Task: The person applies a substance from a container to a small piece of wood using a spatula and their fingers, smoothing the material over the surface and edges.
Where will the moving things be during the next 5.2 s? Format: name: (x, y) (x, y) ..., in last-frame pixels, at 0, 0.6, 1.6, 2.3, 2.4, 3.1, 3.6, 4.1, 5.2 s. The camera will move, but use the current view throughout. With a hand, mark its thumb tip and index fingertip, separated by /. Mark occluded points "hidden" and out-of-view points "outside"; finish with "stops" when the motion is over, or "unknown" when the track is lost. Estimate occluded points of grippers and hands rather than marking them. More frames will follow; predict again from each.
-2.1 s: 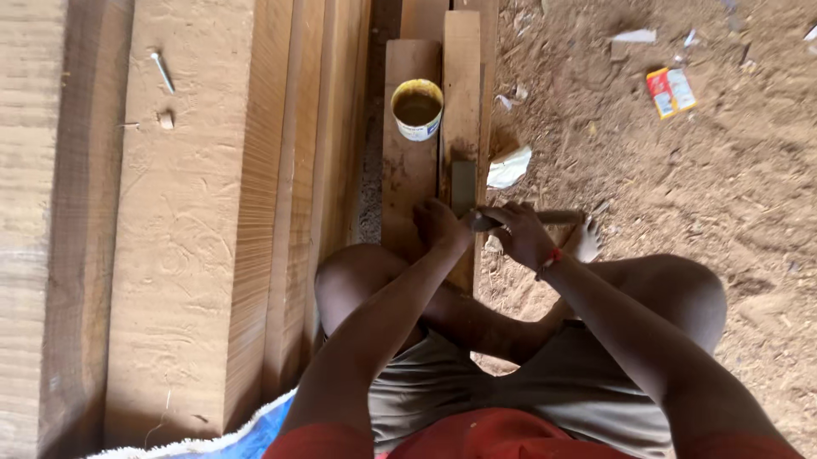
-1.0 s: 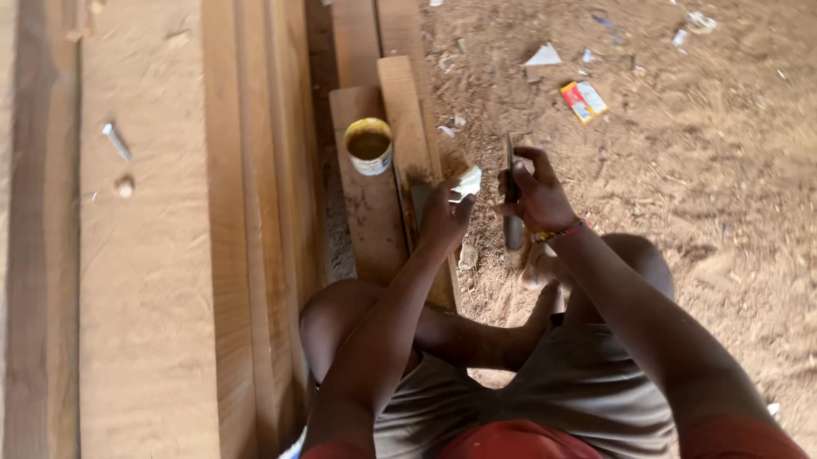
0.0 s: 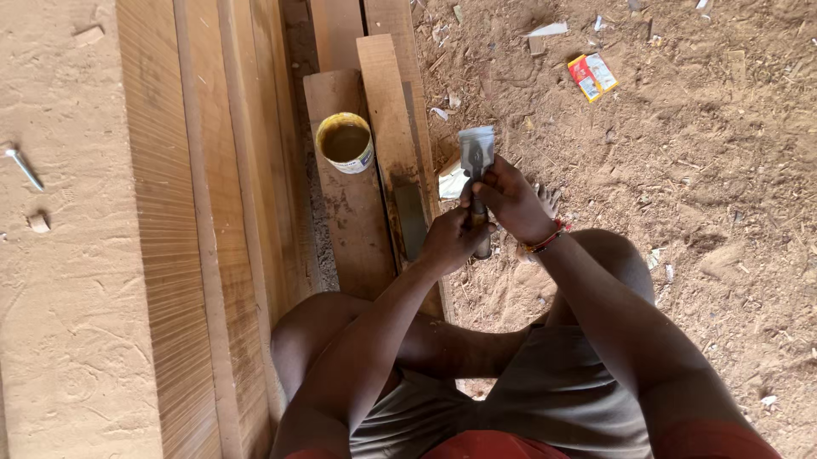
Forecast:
wide-bladed chisel with wooden handle: (479, 194) (476, 207) (472, 214) (473, 217) (473, 218) (472, 220) (473, 218) stops
left hand: (494, 227)/(483, 226) (441, 182)/(442, 186) (438, 185)/(435, 165) stops
right hand: (477, 186)/(471, 171) (469, 195)/(462, 191) (459, 203)/(454, 199) (455, 209)/(453, 209) (454, 209)/(452, 209) (454, 211)/(451, 209) (455, 209)/(453, 207) (461, 199)/(457, 196) (458, 202)/(455, 201)

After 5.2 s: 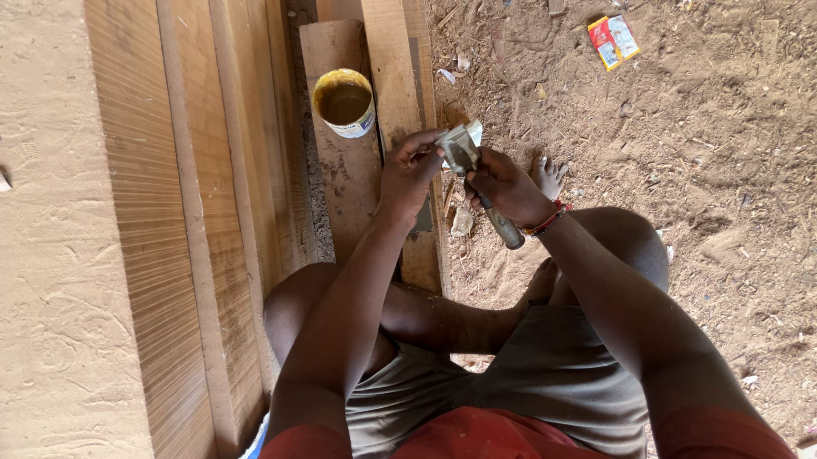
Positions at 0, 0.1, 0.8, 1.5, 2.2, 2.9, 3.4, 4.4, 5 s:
wide-bladed chisel with wooden handle: (483, 189) (483, 188) (479, 192) (480, 188) (484, 184) (489, 180) (499, 155) (497, 159) (504, 151)
right hand: (470, 177)/(466, 174) (469, 176)/(466, 174) (460, 184)/(456, 182) (467, 178)/(461, 175) (473, 171)/(464, 163) (481, 162)/(473, 162) (483, 156)/(486, 117) (463, 178)/(459, 140) (473, 166)/(478, 125)

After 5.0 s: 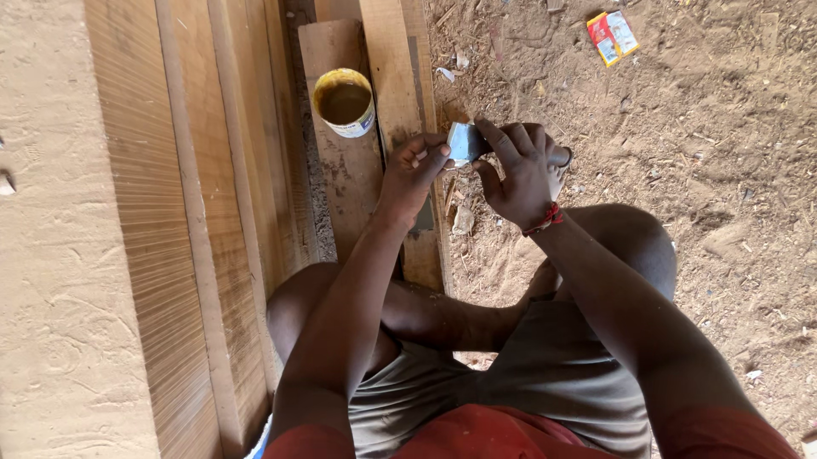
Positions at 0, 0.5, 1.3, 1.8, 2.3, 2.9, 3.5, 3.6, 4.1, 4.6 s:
wide-bladed chisel with wooden handle: (506, 148) (508, 146) (518, 193) (522, 208) (524, 213) (521, 213) stops
left hand: (447, 151)/(450, 144) (447, 153)/(451, 149) (441, 149)/(460, 164) (476, 188)/(481, 200) (476, 204)/(478, 216) (473, 203)/(474, 220) (480, 203)/(476, 212) (481, 204)/(474, 214) (473, 203)/(477, 213) (475, 200)/(475, 212)
right hand: (475, 163)/(480, 121) (479, 156)/(487, 110) (503, 163)/(490, 182) (499, 190)/(489, 201) (495, 196)/(481, 209) (492, 196)/(477, 212) (492, 187)/(477, 202) (491, 185)/(478, 201) (490, 184)/(474, 200) (490, 183)/(475, 193)

